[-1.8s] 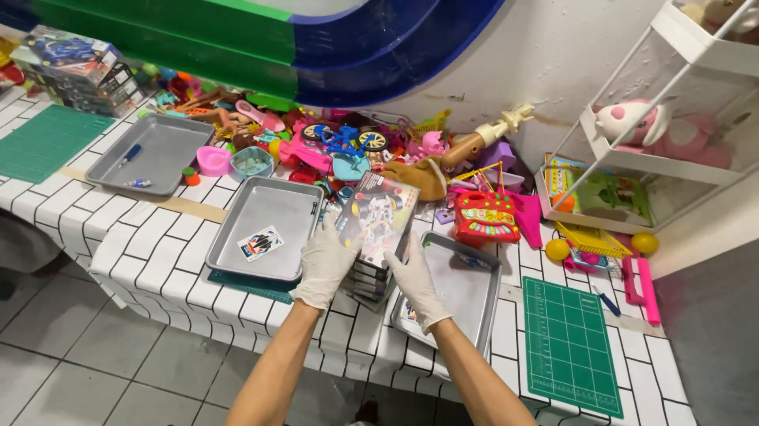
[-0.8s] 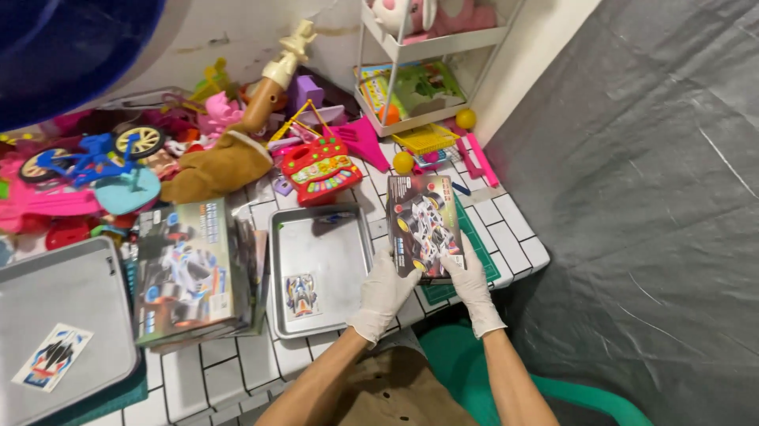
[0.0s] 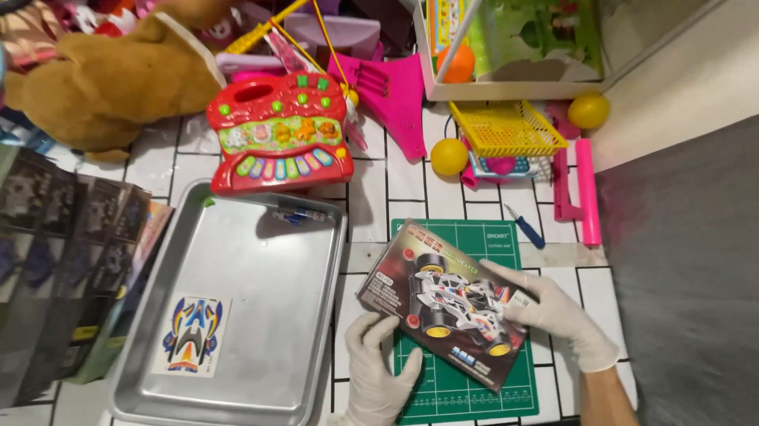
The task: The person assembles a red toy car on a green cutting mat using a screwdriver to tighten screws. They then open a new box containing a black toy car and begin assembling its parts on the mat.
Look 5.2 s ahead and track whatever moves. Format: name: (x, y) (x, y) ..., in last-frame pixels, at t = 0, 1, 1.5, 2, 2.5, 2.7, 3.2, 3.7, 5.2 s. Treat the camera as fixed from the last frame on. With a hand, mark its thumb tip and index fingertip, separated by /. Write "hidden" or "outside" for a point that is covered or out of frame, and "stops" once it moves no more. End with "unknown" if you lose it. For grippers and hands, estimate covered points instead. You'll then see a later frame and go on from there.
printed toy car box lid: (445, 303) (477, 339) (483, 340) (488, 345) (507, 355) (493, 325) (530, 267) (581, 162) (564, 170)
white cardboard box base: hidden hidden hidden hidden outside outside outside (474, 355) (475, 407)
black toy car chassis: hidden hidden hidden hidden hidden (444, 388) (444, 388) (444, 320) (450, 409)
yellow toy car body: hidden hidden hidden hidden hidden (479, 362) (479, 362) (477, 357) outside
small silver motor: hidden hidden hidden hidden hidden hidden (443, 380) (433, 356) outside
left hand: (417, 349)/(390, 319) (399, 350)/(354, 310) (410, 362)/(381, 312) (419, 375)/(385, 311) (437, 394)/(405, 328) (404, 354)/(382, 297) (384, 303)/(365, 257) (391, 294)/(378, 281) (397, 376)/(386, 375)
right hand: (496, 310)/(482, 262) (522, 311)/(522, 267) (529, 309)/(524, 268) (532, 305)/(528, 264) (555, 298)/(548, 258) (578, 289)/(587, 235) (580, 299)/(591, 248) (612, 224)/(599, 196) (506, 271)/(490, 267)

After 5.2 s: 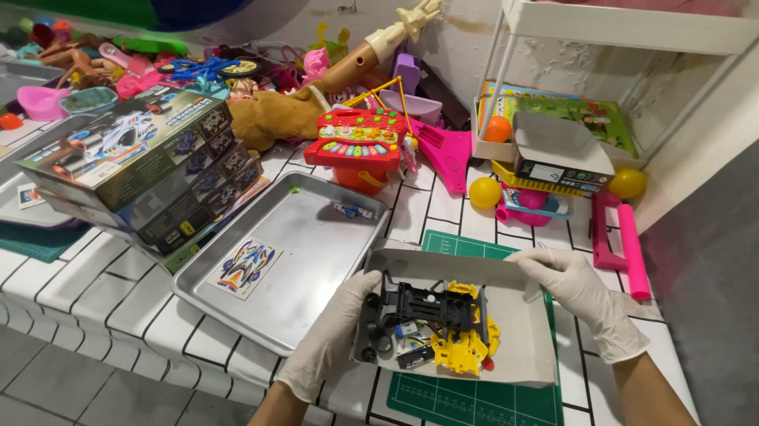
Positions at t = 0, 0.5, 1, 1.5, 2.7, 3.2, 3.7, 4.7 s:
white cardboard box base: (457, 317) (261, 236) (262, 215) (278, 211) (292, 193) (339, 234) (415, 273) (581, 131)
black toy car chassis: (432, 310) (256, 251) (292, 256) (331, 263) stops
yellow toy car body: (464, 346) (299, 244) (279, 221) (302, 234) (276, 229) stops
black rubber tire: (369, 354) (336, 339) (305, 325) (276, 312) stops
left hand: (390, 280)/(382, 289) (193, 240)/(193, 236) (247, 261)/(211, 246) (254, 271)/(230, 256) (272, 248)/(231, 229) (261, 219)/(255, 192) (326, 219)/(334, 230) (431, 302)/(434, 278)
right hand: (521, 261)/(507, 262) (485, 277)/(475, 272) (482, 280)/(474, 277) (479, 283)/(472, 278) (483, 282)/(475, 277) (494, 272)/(482, 242) (503, 269)/(496, 257) (631, 201)/(616, 171)

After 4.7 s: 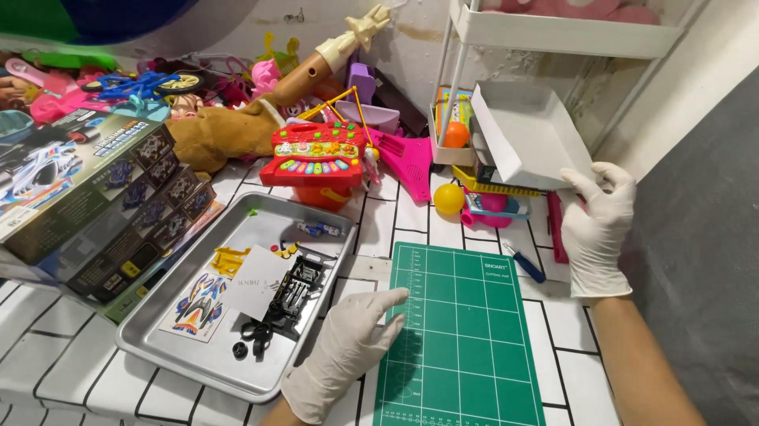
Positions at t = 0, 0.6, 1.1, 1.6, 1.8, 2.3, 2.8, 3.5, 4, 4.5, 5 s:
white cardboard box base: (531, 134) (518, 136) (516, 140) (514, 140) (513, 142) (521, 145) stops
black toy car chassis: (296, 292) (296, 292) (296, 292) (296, 292) (296, 292) (296, 292) (296, 292) (302, 286) (299, 279) (287, 264) (394, 316)
white paper slip: (257, 282) (257, 282) (257, 282) (257, 282) (257, 282) (257, 282) (257, 265) (261, 258) stops
left hand: (404, 317)/(405, 292) (405, 319)/(407, 293) (405, 320)/(407, 294) (403, 318)/(404, 296) (403, 317)/(406, 295) (283, 286)/(296, 273) (256, 312)/(260, 297) (278, 297)/(265, 291) (285, 311)/(282, 260) (256, 266)/(249, 226) (387, 266)/(384, 244)
right hand: (582, 197)/(566, 170) (548, 168)/(544, 141) (548, 159)/(540, 138) (542, 158)/(540, 143) (542, 159)/(551, 130) (477, 292)/(465, 274) (486, 297)/(474, 282) (487, 295)/(476, 282) (486, 295)/(475, 281) (486, 294)/(475, 280) (472, 303)/(465, 287)

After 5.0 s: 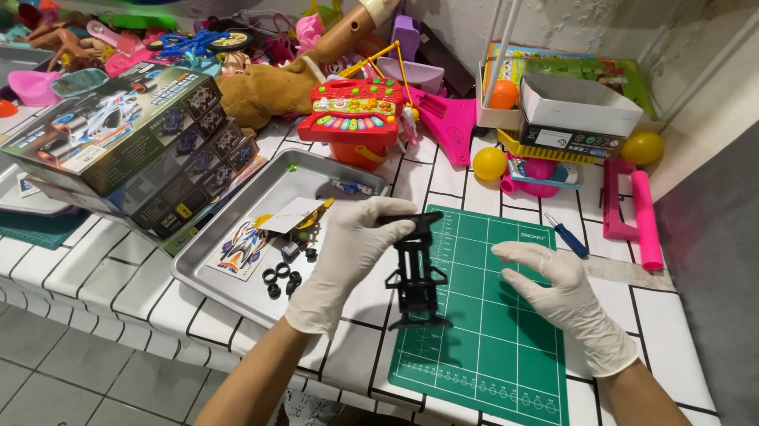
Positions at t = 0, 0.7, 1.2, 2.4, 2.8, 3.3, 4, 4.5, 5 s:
black toy car chassis: (416, 272) (474, 283) (476, 278) (483, 281) stops
thin metal shaft: hidden hidden hidden hidden hidden hidden hidden (341, 222) (473, 257)
left hand: (415, 226)/(413, 203) (465, 246)/(463, 219) (450, 291)/(462, 270) (460, 289)/(469, 272) (454, 280)/(459, 261) (292, 250)/(306, 241) (305, 239)/(306, 244) (333, 219)/(337, 219) (462, 260)/(459, 256)
right hand: (501, 271)/(496, 254) (490, 299)/(482, 279) (495, 296)/(484, 279) (502, 295)/(491, 282) (503, 293)/(491, 278) (512, 280)/(504, 266) (514, 279)/(506, 266) (507, 277)/(501, 262) (492, 269)/(488, 261)

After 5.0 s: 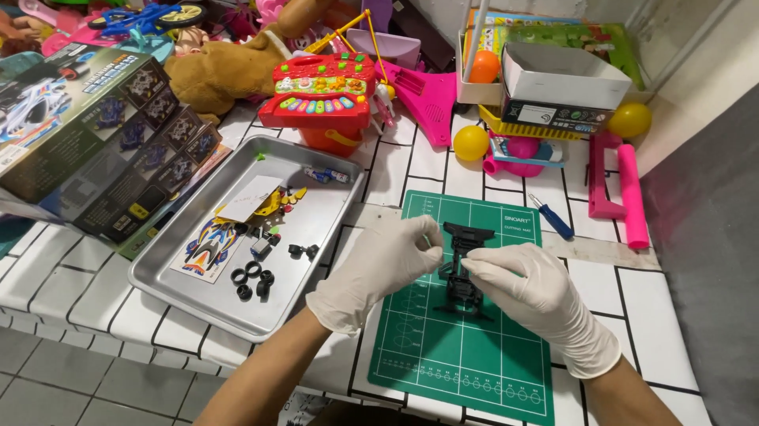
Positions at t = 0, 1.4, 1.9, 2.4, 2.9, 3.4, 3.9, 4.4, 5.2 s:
left hand: (440, 255)/(438, 251) (443, 317)/(455, 259) (442, 319)/(453, 269) stops
right hand: (471, 265)/(466, 258) (474, 279)/(466, 272) (474, 275)/(467, 278) (469, 275)/(466, 280) (477, 277)/(473, 282) (474, 283)/(466, 282) (473, 282)/(465, 274) (482, 275)/(467, 269) (475, 282)/(464, 285)

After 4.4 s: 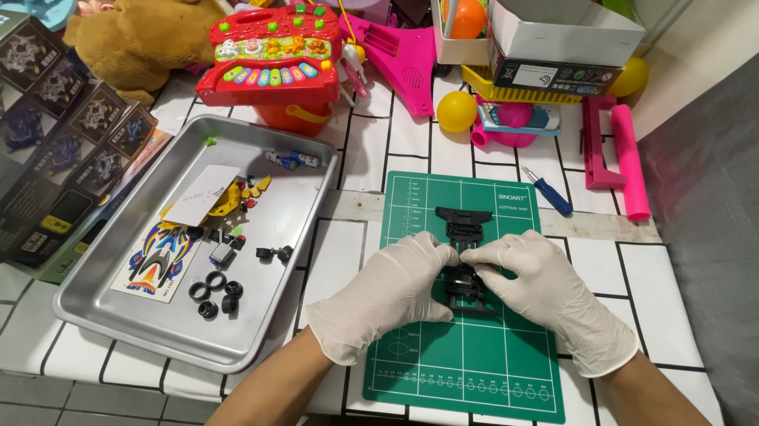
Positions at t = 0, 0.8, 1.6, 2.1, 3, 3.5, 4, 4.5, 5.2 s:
right hand: (480, 266)/(463, 261) (472, 274)/(461, 278) (471, 285)/(461, 289) (470, 283)/(459, 284) (476, 274)/(468, 279) (473, 276)/(472, 287) (474, 276)/(471, 289) (482, 261)/(467, 273) (488, 259)/(466, 261)

